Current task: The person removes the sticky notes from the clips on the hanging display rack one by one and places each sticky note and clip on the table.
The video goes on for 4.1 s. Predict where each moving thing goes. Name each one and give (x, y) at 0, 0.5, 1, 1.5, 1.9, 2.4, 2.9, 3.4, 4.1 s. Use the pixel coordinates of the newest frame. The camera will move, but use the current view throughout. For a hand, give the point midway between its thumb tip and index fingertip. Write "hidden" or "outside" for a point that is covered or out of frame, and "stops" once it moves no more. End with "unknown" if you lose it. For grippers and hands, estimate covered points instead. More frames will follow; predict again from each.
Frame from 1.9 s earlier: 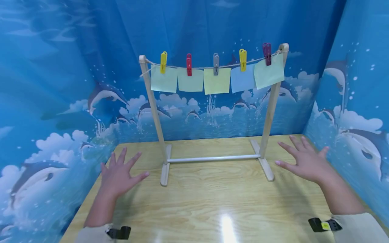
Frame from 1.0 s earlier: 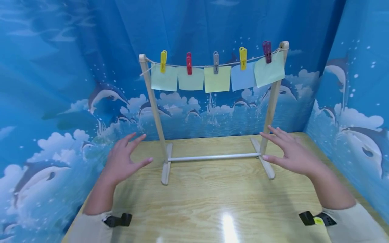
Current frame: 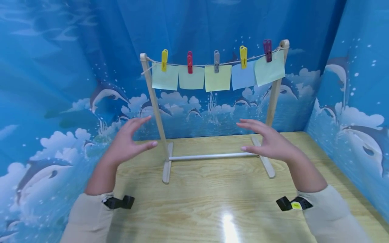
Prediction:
left hand: (154, 129) (151, 120) (151, 104) (151, 84) (149, 72) (154, 59) (159, 53) (161, 50) (165, 51)
right hand: (238, 137) (226, 130) (214, 121) (199, 113) (194, 105) (186, 100) (179, 99) (178, 92) (174, 89)

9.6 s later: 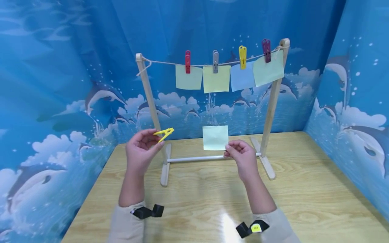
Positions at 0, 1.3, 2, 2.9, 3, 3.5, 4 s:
yellow clothespin: (165, 134) (157, 149) (151, 156) (141, 164) stops
pale green sticky note: (215, 138) (243, 145) (259, 150) (284, 154) (286, 154) (293, 150) (293, 149)
left hand: (159, 136) (153, 151) (146, 158) (137, 168) (136, 168) (134, 167) (137, 166)
right hand: (226, 145) (254, 153) (268, 157) (294, 161) (296, 161) (303, 158) (305, 156)

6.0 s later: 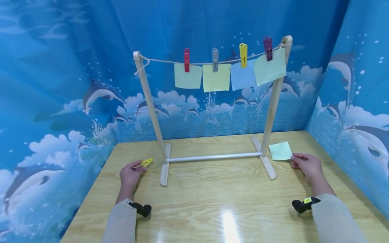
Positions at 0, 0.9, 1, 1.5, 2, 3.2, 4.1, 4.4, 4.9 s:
left hand: (143, 166) (146, 167) (146, 167) (143, 166) (140, 164) (147, 145) (156, 133) (161, 128) (168, 120)
right hand: (292, 156) (292, 158) (293, 158) (292, 153) (284, 148) (263, 139) (246, 131) (239, 128) (229, 123)

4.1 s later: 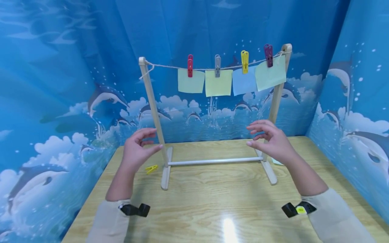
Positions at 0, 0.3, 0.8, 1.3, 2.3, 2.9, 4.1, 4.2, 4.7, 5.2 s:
left hand: (159, 136) (163, 131) (171, 123) (176, 116) (182, 92) (187, 79) (191, 62) (192, 62) (192, 61) (191, 65)
right hand: (247, 135) (240, 132) (231, 127) (226, 122) (216, 115) (210, 114) (199, 99) (200, 97) (199, 92) (199, 96)

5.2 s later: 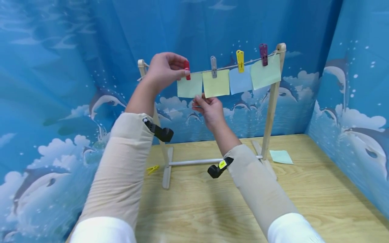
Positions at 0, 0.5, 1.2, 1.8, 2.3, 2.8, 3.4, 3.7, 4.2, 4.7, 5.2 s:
red clothespin: (187, 70) (185, 70) (180, 61) (177, 67) (176, 78) (173, 87) (172, 103) (171, 112) (170, 124) (166, 134) (161, 145)
pale green sticky note: (190, 86) (190, 88) (193, 101) (202, 112) (208, 118) (213, 123) (222, 128) (228, 129) (241, 131) (257, 134) (269, 140)
left hand: (188, 66) (184, 63) (176, 53) (172, 61) (171, 71) (168, 82) (166, 98) (164, 107) (164, 120) (161, 132) (156, 144)
right hand: (197, 96) (198, 99) (201, 111) (209, 120) (215, 125) (222, 131) (233, 136) (239, 137) (251, 140) (267, 143) (280, 149)

